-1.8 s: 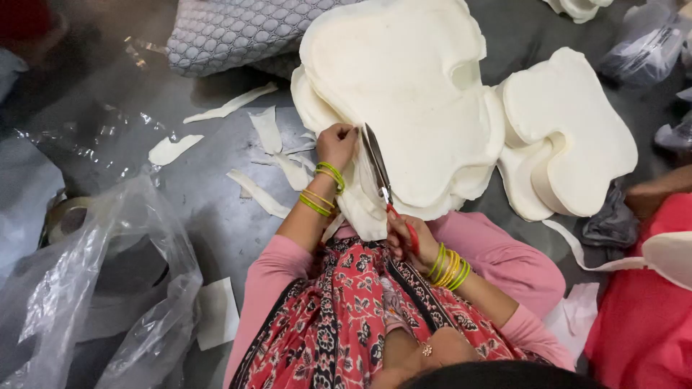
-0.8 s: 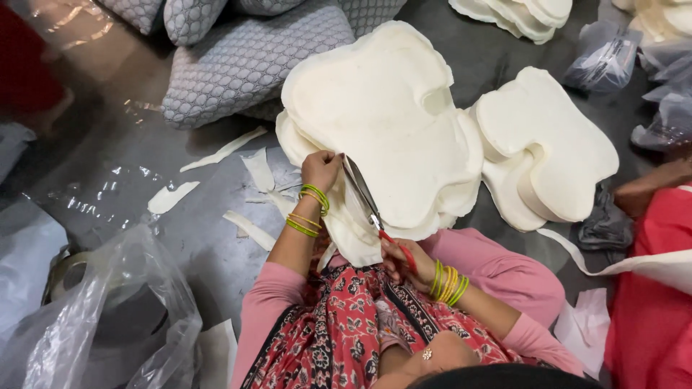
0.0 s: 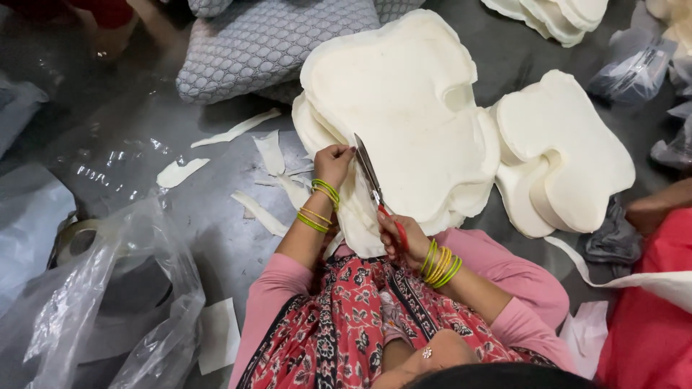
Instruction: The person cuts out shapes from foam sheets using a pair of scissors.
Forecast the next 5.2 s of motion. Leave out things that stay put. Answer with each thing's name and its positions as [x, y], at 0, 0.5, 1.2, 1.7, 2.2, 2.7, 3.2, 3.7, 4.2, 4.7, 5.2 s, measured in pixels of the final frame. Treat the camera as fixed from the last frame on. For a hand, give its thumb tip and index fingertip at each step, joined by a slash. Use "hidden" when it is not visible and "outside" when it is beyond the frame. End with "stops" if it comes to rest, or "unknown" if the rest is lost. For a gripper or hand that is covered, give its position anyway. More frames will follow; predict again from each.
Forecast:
red-handled scissors: [377, 197] [381, 200] [397, 188] [383, 173] [384, 172] [392, 171] [376, 156] [378, 156] [376, 161] [363, 148] [373, 150]
cream contoured foam cushion: [395, 113] [393, 111] [394, 115] [395, 107] [396, 105] [400, 108] [401, 105] [403, 104] [400, 109] [400, 105] [408, 106]
left hand: [353, 148]/[351, 149] [348, 147]/[347, 150] [345, 141]/[342, 144] [345, 141]/[345, 144] [345, 141]/[344, 147] [341, 129]/[340, 132] [341, 132]/[342, 134] [341, 131]/[342, 133] [331, 121]/[331, 124] [334, 122]/[335, 123] [329, 116]/[325, 121]
right hand: [381, 215]/[383, 231] [382, 224]/[385, 234] [410, 205]/[420, 221] [390, 187]/[402, 203] [389, 193]/[402, 203] [400, 188]/[417, 204] [381, 173]/[399, 185] [380, 178]/[397, 187] [380, 175]/[398, 190] [364, 161]/[382, 175] [376, 168]/[393, 180]

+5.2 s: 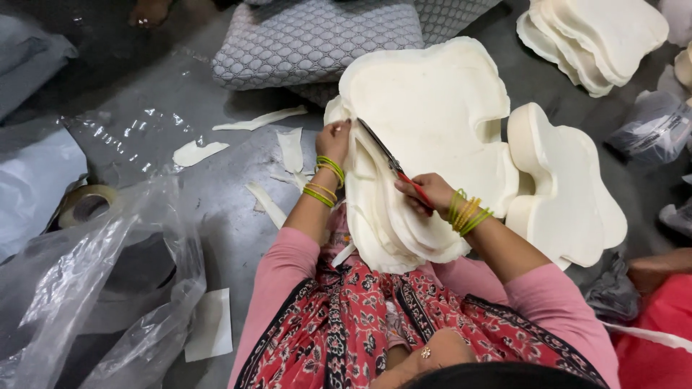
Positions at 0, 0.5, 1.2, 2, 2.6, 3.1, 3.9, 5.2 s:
red-handled scissors: [395, 165] [409, 164] [469, 252] [490, 249] [523, 251] [525, 247] [433, 225] [437, 217]
cream contoured foam cushion: [428, 128] [431, 132] [421, 117] [397, 99] [455, 98] [438, 130] [451, 134] [452, 137]
left hand: [349, 122]/[343, 126] [353, 129]/[347, 130] [377, 123]/[376, 124] [406, 127]/[406, 113] [460, 114]/[467, 103] [441, 194]/[439, 209] [377, 146]/[363, 146] [378, 164]/[375, 138]
right hand: [396, 183]/[409, 198] [415, 182]/[422, 202] [457, 291]/[457, 292] [467, 287]/[471, 277] [492, 286]/[489, 277] [498, 283]/[494, 273] [436, 262]/[439, 261] [427, 252]/[453, 242]

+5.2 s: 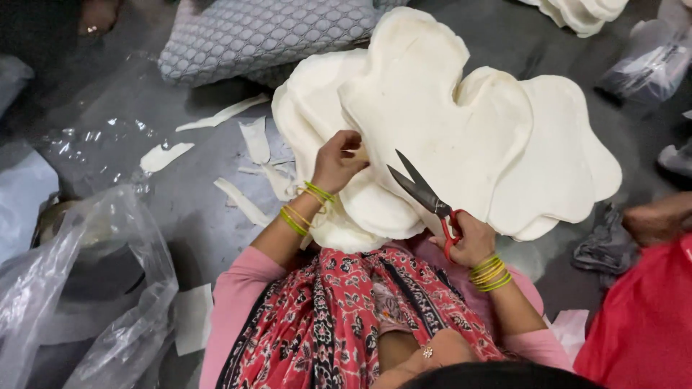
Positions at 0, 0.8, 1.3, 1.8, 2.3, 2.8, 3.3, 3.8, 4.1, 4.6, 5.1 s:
red-handled scissors: [435, 204] [421, 184] [421, 183] [422, 181] [424, 180] [433, 182] [439, 183] [444, 178] [449, 181] [457, 174] [462, 172]
left hand: [366, 162]/[359, 137] [387, 152]/[379, 127] [391, 151]/[380, 127] [393, 149]/[380, 125] [395, 151]/[385, 127] [399, 155]/[390, 133] [401, 159]/[395, 138] [401, 162]/[400, 143] [401, 165]/[403, 146] [404, 170]/[413, 154] [407, 176]/[419, 162]
right hand: [429, 240]/[454, 226] [404, 218]/[431, 207] [401, 210]/[429, 206] [408, 212]/[430, 207] [406, 212]/[431, 205] [419, 214]/[445, 211] [427, 212]/[451, 207] [432, 213]/[459, 206] [441, 212]/[465, 206] [451, 211]/[476, 202] [460, 211]/[483, 196]

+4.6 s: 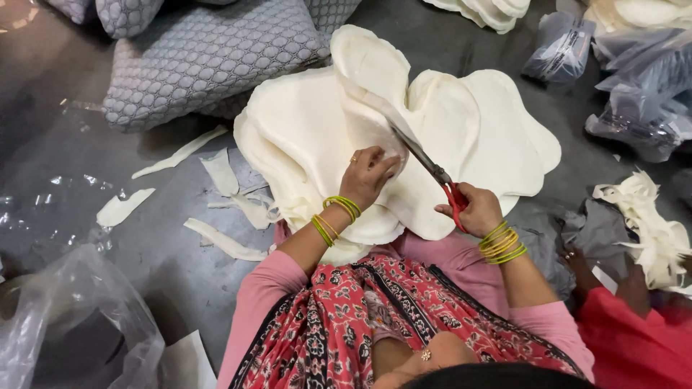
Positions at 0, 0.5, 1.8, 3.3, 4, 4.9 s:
red-handled scissors: [438, 174] [443, 171] [443, 157] [434, 133] [478, 202] [508, 219]
cream contoured foam cushion: [407, 130] [409, 133] [410, 133] [404, 131] [408, 132] [409, 75]
left hand: [388, 174]/[397, 158] [391, 179]/[403, 165] [388, 186]/[407, 176] [391, 189]/[404, 182] [341, 115]/[304, 102] [392, 68]/[394, 48]
right hand: [435, 210]/[457, 200] [445, 210]/[464, 194] [452, 192]/[468, 189] [442, 167]/[461, 159] [470, 238]/[472, 239] [487, 247]/[483, 253]

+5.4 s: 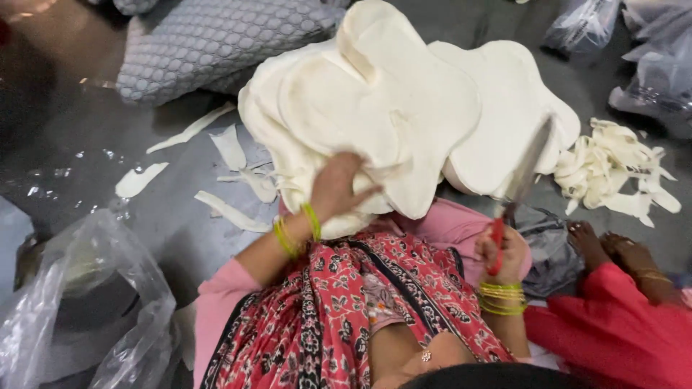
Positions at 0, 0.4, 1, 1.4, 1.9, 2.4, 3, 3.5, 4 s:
red-handled scissors: [508, 203] [458, 214] [415, 226] [410, 232] [411, 227] [391, 220] [391, 216] [397, 216] [397, 204]
cream contoured foam cushion: [384, 106] [361, 115] [348, 112] [355, 114] [355, 116] [353, 117] [354, 115] [357, 116] [360, 121]
left hand: [383, 191]/[368, 160] [366, 251]/[373, 247] [332, 185]/[322, 184] [335, 189]/[338, 199] [339, 188]/[335, 201] [339, 190]/[337, 200] [340, 190]/[339, 197] [341, 195]/[339, 190] [343, 199]/[338, 186]
right hand: [486, 234]/[487, 235] [453, 250]/[458, 243] [431, 259]/[435, 255] [430, 260]/[433, 261] [432, 256]/[436, 259] [409, 243]/[414, 248] [406, 244]/[413, 244] [419, 238]/[427, 240] [420, 226]/[425, 228]

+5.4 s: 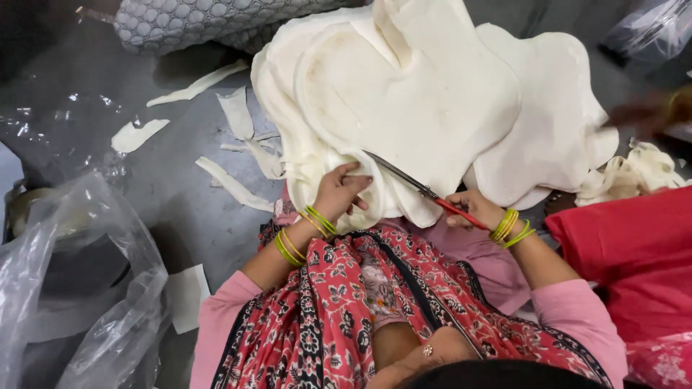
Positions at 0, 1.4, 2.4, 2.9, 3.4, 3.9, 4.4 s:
red-handled scissors: [426, 192] [407, 178] [393, 172] [393, 183] [383, 185] [375, 180] [366, 178]
cream contoured foam cushion: [409, 103] [409, 103] [410, 99] [415, 98] [417, 103] [417, 105] [428, 101]
left hand: [367, 179]/[359, 166] [354, 160]/[356, 161] [357, 162]/[362, 160] [344, 141]/[335, 140] [338, 141]/[338, 140] [341, 148]/[341, 147] [344, 140]/[345, 141]
right hand: [446, 224]/[445, 216] [425, 208]/[428, 204] [407, 202]/[413, 201] [406, 213]/[407, 216] [391, 215]/[390, 215] [384, 210]/[387, 217] [368, 208]/[371, 217]

